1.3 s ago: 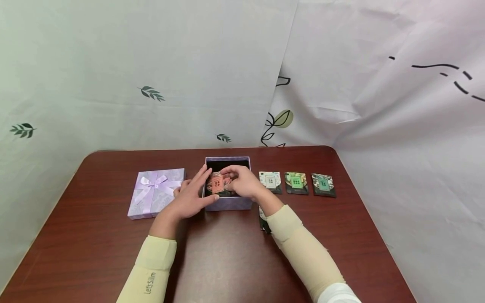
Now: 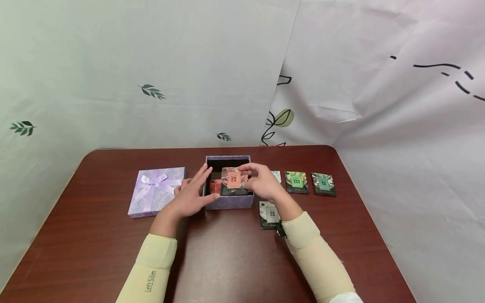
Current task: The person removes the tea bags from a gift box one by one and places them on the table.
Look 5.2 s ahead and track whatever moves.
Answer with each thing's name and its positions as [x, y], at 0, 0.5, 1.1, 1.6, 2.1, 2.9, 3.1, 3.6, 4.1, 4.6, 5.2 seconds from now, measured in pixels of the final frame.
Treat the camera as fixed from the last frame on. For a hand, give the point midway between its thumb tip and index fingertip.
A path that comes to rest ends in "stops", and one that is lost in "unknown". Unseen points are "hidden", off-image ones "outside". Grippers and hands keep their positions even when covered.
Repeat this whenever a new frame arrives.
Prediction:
pink tea bag packet: [234, 181] [243, 183] [254, 188] [265, 192] [278, 198] [292, 208] [295, 211] [300, 213] stops
right hand: [236, 178] [245, 181] [256, 187] [266, 191] [281, 195] [297, 205] [299, 208] [303, 211] [305, 214] [307, 214] [307, 208]

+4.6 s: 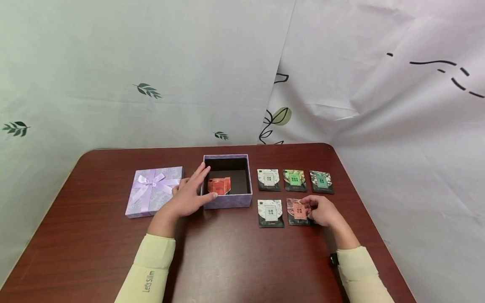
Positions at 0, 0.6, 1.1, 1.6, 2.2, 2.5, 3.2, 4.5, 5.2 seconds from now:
right hand: [305, 212] [306, 206] [299, 195] [287, 188] [274, 180] [263, 178] [247, 180] [225, 184] [222, 185]

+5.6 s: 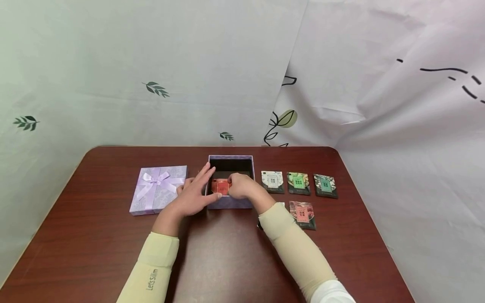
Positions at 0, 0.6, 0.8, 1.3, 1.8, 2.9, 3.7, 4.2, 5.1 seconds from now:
red tea bag packet: [222, 187] [220, 187] [220, 187] [220, 186] [218, 185] [224, 178] [230, 176] [236, 177] [252, 181]
right hand: [225, 187] [223, 190] [222, 189] [221, 187] [215, 189] [220, 178] [227, 175] [235, 177] [253, 181]

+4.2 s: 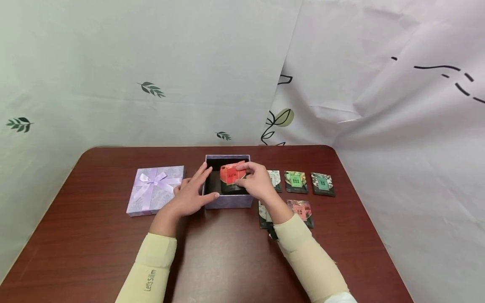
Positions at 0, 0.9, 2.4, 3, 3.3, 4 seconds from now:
red tea bag packet: [233, 177] [249, 180] [298, 198] [319, 207] [326, 210] [325, 216]
right hand: [232, 176] [250, 180] [301, 197] [324, 207] [331, 211] [330, 218]

